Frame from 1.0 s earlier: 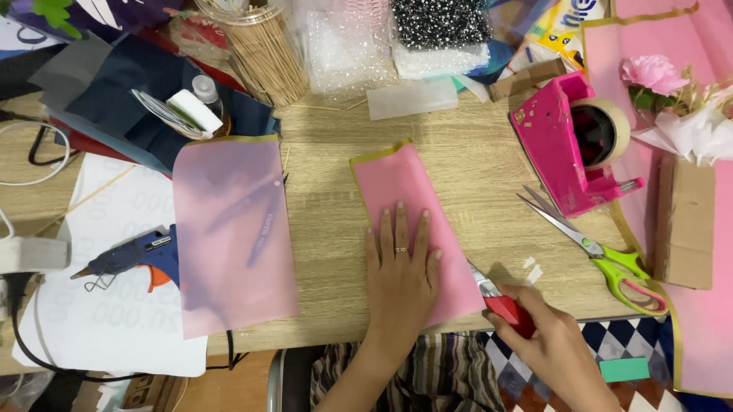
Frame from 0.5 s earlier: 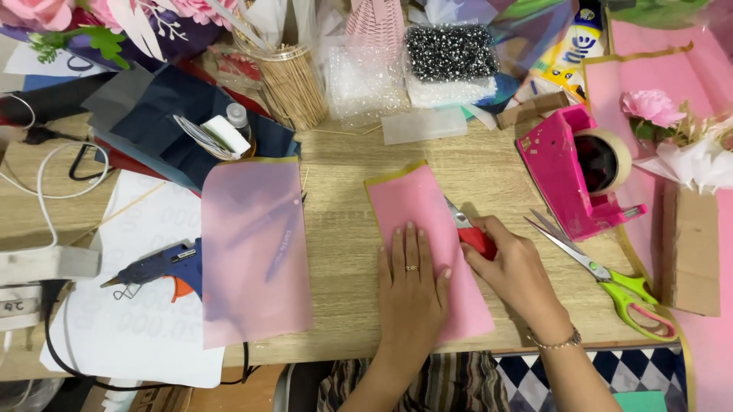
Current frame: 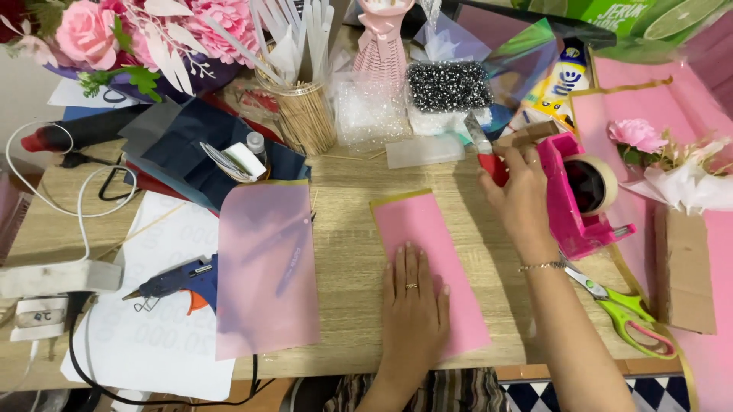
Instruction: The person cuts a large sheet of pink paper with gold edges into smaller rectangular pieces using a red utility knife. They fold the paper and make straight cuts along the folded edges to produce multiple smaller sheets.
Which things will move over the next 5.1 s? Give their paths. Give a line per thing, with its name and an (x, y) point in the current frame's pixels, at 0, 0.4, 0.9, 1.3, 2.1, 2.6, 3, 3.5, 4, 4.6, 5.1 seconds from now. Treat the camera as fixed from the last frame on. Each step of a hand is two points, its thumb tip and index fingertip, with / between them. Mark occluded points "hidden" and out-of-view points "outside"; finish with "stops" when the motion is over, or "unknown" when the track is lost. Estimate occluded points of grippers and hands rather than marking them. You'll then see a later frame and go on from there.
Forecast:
red utility knife: (488, 158) (448, 140) (449, 150) stops
pink gold-edged paper sheet: (431, 275) (431, 279) (426, 277) (426, 277) (425, 287) (422, 285) (422, 285) (421, 283) (428, 284) (453, 285) (443, 299)
left hand: (442, 286)/(420, 249) (370, 305)/(353, 269) (363, 299)/(347, 268) (409, 324)/(417, 293) (415, 336)/(423, 313) (414, 331)/(422, 318) (413, 331)/(421, 318) (413, 331)/(422, 317) (422, 338)/(397, 279) (469, 360)/(461, 315) (450, 313)/(425, 272)
right hand: (482, 171)/(494, 152) (440, 147)/(428, 128) (455, 344)/(481, 299) (457, 359)/(460, 315) (442, 357)/(435, 326) (446, 358)/(437, 332) (447, 356)/(436, 328) (442, 351)/(433, 326) (460, 317)/(444, 288) (497, 314)/(491, 312) (518, 309)/(516, 293)

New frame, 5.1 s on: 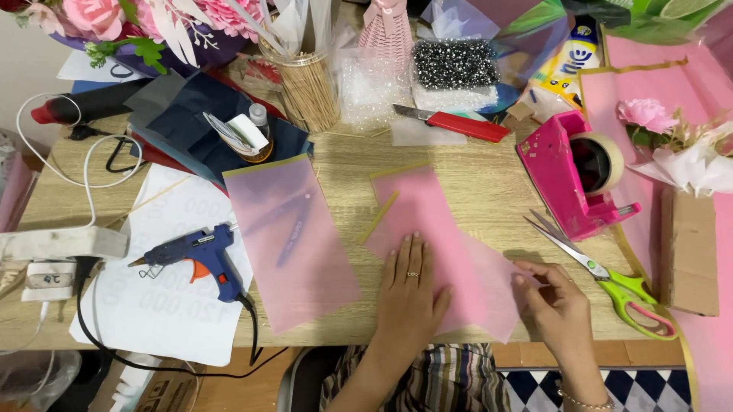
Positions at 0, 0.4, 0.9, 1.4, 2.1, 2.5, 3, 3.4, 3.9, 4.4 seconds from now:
piece of clear tape: hidden hidden hidden hidden hidden hidden hidden (625, 228) (497, 240) (429, 248)
left hand: (450, 284)/(426, 243) (459, 291)/(447, 247) (463, 293)/(440, 246) (437, 257)/(407, 220) (447, 276)/(394, 214) stops
right hand: (518, 283)/(518, 267) (498, 311)/(493, 297) (494, 318)/(485, 304) (500, 329)/(487, 311) (626, 196)/(615, 206) (643, 210)/(642, 218) (617, 229)/(621, 238) (622, 234)/(627, 240) (500, 239)/(498, 233) (433, 256)/(444, 212)

